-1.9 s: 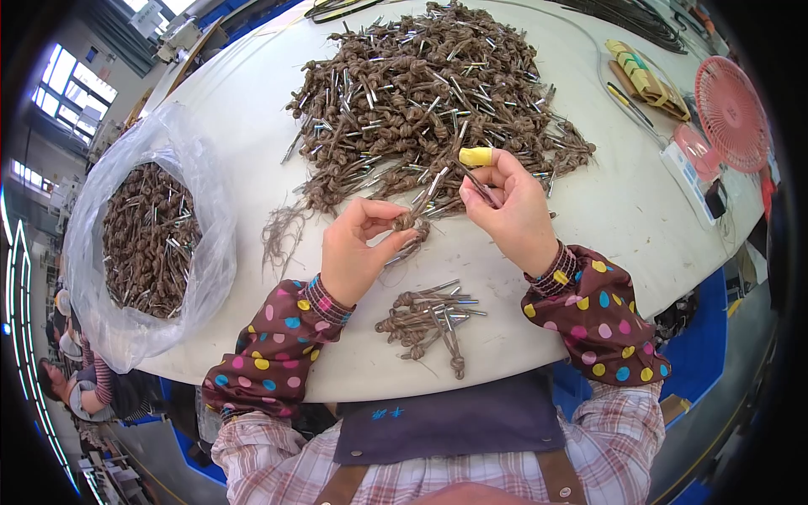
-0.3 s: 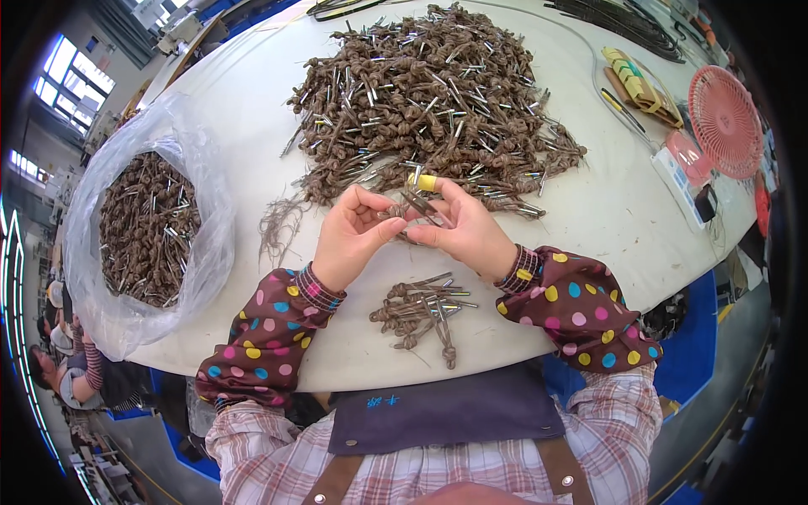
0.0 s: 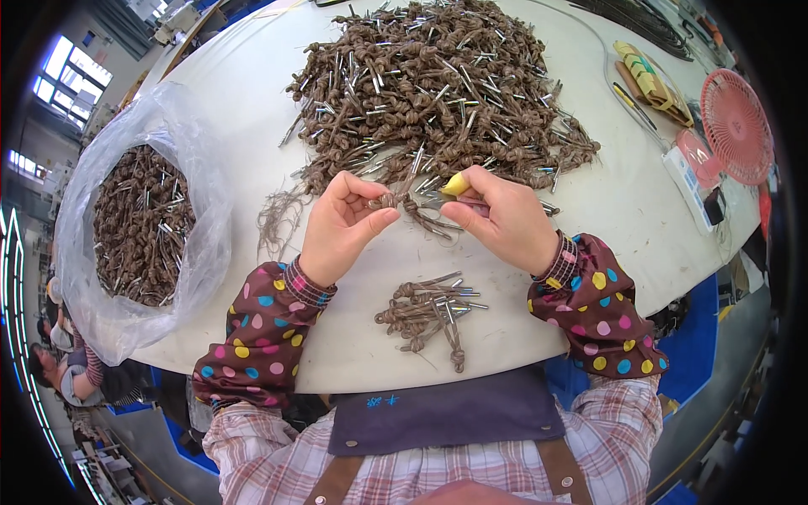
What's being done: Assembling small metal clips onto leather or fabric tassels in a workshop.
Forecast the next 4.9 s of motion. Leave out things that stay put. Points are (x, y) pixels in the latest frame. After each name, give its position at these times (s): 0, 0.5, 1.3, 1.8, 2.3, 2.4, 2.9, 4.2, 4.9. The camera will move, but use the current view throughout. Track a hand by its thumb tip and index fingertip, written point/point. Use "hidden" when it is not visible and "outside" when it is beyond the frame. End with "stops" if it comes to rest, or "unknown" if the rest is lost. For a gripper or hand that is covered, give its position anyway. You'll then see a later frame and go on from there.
pink-handled thread snips: (452, 199) (433, 215) (459, 180) (455, 188) (456, 183) (453, 187) (451, 194) (443, 231) (462, 187)
knotted brown cord with metal tips: (400, 191) (404, 195) (425, 212) (426, 218) (429, 222) (427, 228) (426, 233) (403, 213) (433, 233)
left hand: (393, 213)/(377, 193) (396, 218)/(383, 197) (417, 239)/(405, 212) (415, 233)/(415, 215) (411, 231)/(409, 225) (412, 236)/(408, 231) (418, 229)/(421, 231) (401, 219)/(401, 217) (386, 200)/(385, 193)
right hand: (444, 207)/(459, 189) (427, 227)/(447, 207) (434, 197)/(437, 188) (428, 206)/(439, 206) (431, 205)/(440, 210) (430, 210)/(435, 212) (426, 212)/(423, 209) (428, 234)/(451, 223) (439, 209)/(440, 196)

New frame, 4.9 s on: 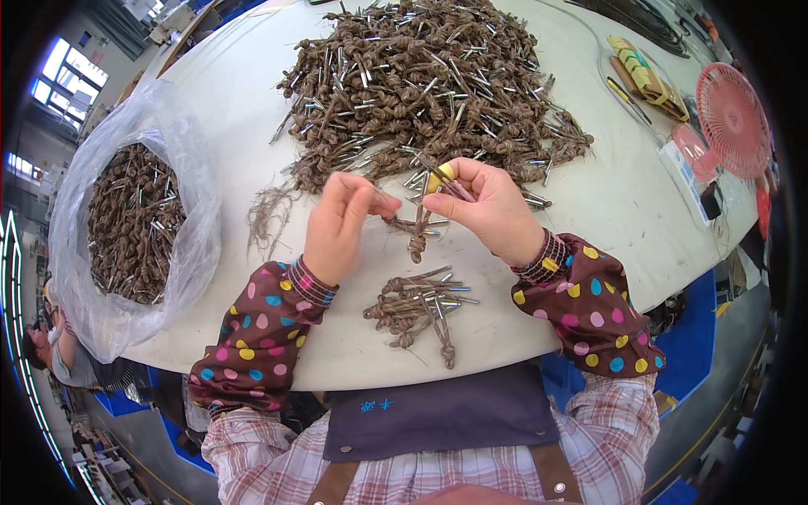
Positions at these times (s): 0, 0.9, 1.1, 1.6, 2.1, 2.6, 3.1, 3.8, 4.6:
pink-handled thread snips: (448, 183) (465, 180) (456, 184) (455, 191) (429, 231) (431, 238) (434, 185) (478, 166) (455, 181)
knotted brown cord with metal tips: (419, 230) (425, 222) (419, 232) (396, 207) (403, 212) (410, 224) (411, 227) hidden hidden
left hand: (372, 197)/(371, 190) (395, 231)/(398, 225) (398, 233)/(402, 234) (383, 210)/(389, 210) (386, 220)/(391, 216) (389, 219)/(395, 221) (396, 218)/(400, 222) (369, 201)/(372, 183) (334, 165)/(325, 145)
right hand: (425, 206)/(426, 193) (442, 200)/(437, 184) (436, 205)/(427, 186) (447, 196)/(459, 178) (417, 237)/(443, 227) (417, 247)/(442, 232) (431, 203)/(431, 188) (471, 166)/(470, 164) (450, 189)/(450, 168)

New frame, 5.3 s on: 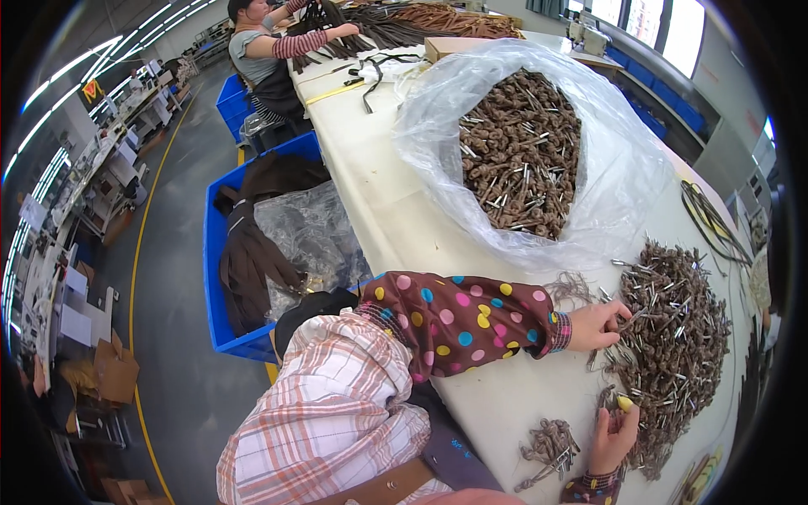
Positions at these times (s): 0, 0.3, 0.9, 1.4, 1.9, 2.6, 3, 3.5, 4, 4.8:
pink-handled thread snips: (616, 410) (602, 421) (588, 417) (585, 415) (579, 403) (595, 430) (621, 409) (610, 431) (598, 415) (617, 416)
right hand: (605, 413)/(621, 402) (590, 423)/(606, 410) (581, 420)/(596, 414) (577, 418)/(592, 412) (569, 408)/(584, 402) (584, 435)/(601, 425) (600, 412)/(622, 398) (596, 429)/(615, 421) (585, 416)/(611, 404) (613, 415)/(616, 408)

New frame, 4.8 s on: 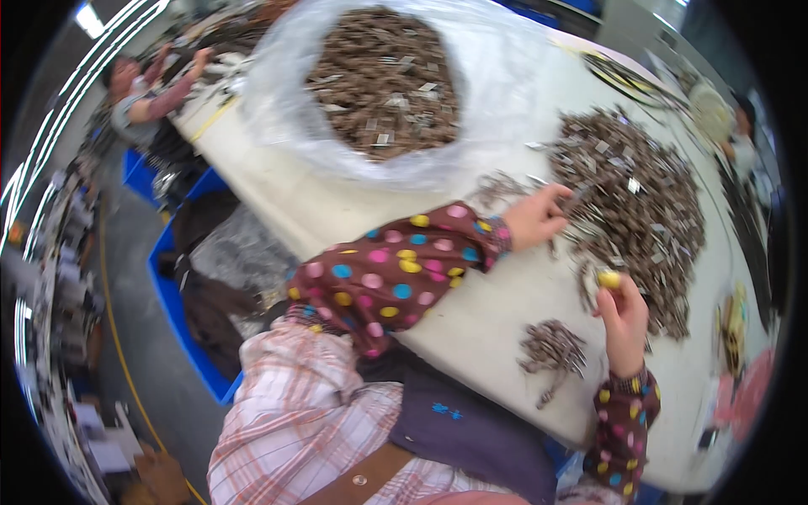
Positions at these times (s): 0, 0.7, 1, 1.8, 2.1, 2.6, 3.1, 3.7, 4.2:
pink-handled thread snips: (603, 290) (614, 283) (613, 280) (624, 301) (617, 310) (626, 301) stops
knotted brown cord with metal tips: (573, 202) hidden hidden (598, 303) (590, 306) (595, 308) (591, 284) (595, 294) (594, 296)
left hand: (560, 224)/(564, 191) (568, 261)/(609, 241) (566, 258)/(601, 215) (580, 316)/(586, 318) (580, 316)/(581, 313) (582, 266)/(577, 256) (573, 294)/(586, 282) (587, 288)/(583, 293) (584, 289)/(581, 295)
right hand: (599, 291)/(598, 282) (631, 264)/(611, 268) (627, 267)/(609, 268) (601, 306)/(608, 284) (595, 307)/(602, 300) (609, 296)/(611, 290) (601, 287)/(607, 280) (612, 292)/(613, 288) (610, 292)/(613, 288)

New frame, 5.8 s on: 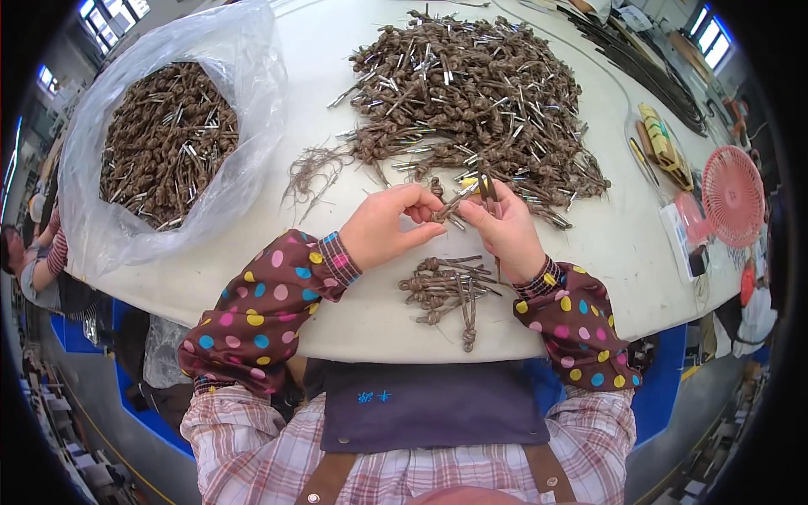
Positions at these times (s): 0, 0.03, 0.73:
left hand: (436, 230)/(436, 208) (436, 230)/(436, 208) (428, 216)/(431, 209)

